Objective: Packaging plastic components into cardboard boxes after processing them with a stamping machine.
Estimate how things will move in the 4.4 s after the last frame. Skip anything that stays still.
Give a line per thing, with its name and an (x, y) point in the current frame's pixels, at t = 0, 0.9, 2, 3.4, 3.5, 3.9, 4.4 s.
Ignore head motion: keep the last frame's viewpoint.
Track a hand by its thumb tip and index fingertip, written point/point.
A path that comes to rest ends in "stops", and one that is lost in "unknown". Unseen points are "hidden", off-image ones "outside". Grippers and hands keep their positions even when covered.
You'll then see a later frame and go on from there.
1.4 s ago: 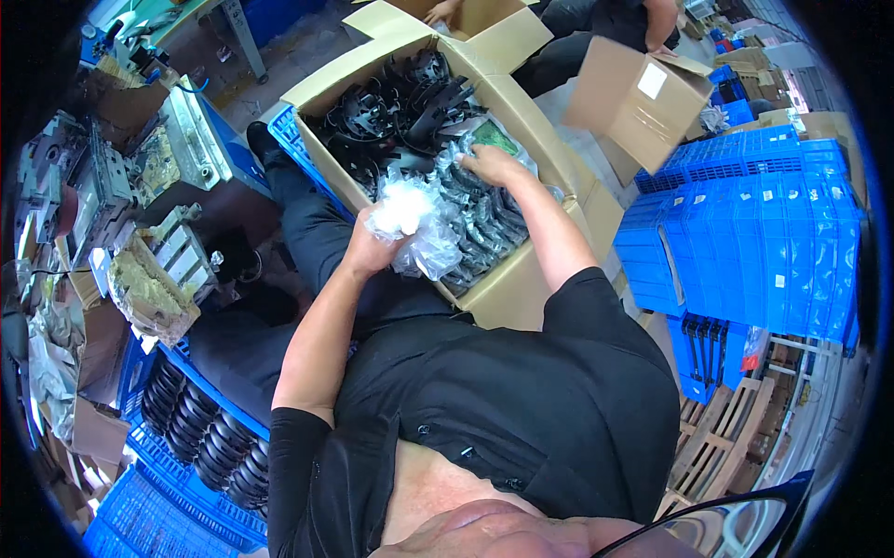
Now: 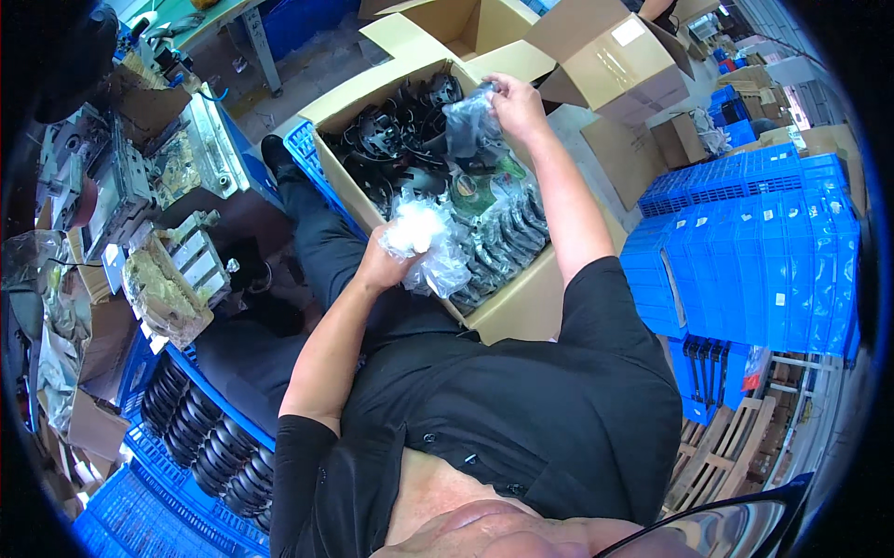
bunch of crumpled clear plastic bags: (426, 243) (421, 235) (450, 250) (440, 239) (440, 241) (440, 239) (448, 236)
small clear plastic bag: (472, 121) (459, 99) hidden hidden hidden hidden hidden
small clear plastic bag: hidden (481, 143) (480, 126) (510, 144) (513, 145) (486, 147) (433, 191)
left hand: (428, 249)/(428, 232) (423, 242)/(424, 229) (443, 253)/(450, 241) (439, 247)/(447, 234) (438, 249)/(446, 236) (435, 243)/(442, 231) (448, 228)/(452, 213)
right hand: (484, 98)/(481, 89) (502, 74)/(501, 67) (479, 136)/(493, 116) (518, 123)/(517, 120) (523, 121)/(522, 119) (493, 145)/(492, 140) (442, 210)/(434, 199)

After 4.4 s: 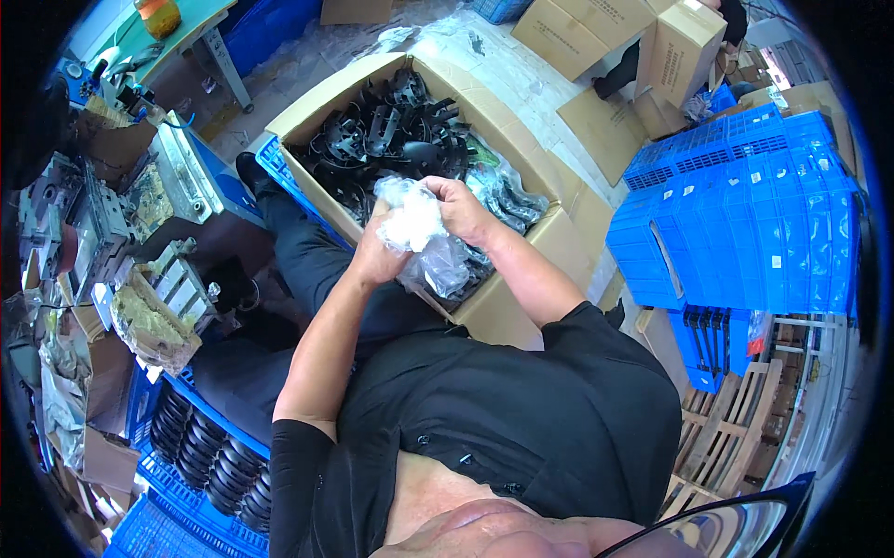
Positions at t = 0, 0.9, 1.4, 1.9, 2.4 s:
bunch of crumpled clear plastic bags: (422, 234) (420, 274) stops
left hand: (421, 226)/(424, 211) (415, 280)/(423, 270) stops
right hand: (413, 208)/(405, 198) (404, 210)/(411, 179) (412, 208)/(409, 184) (411, 209)/(397, 175) (409, 206)/(393, 199)

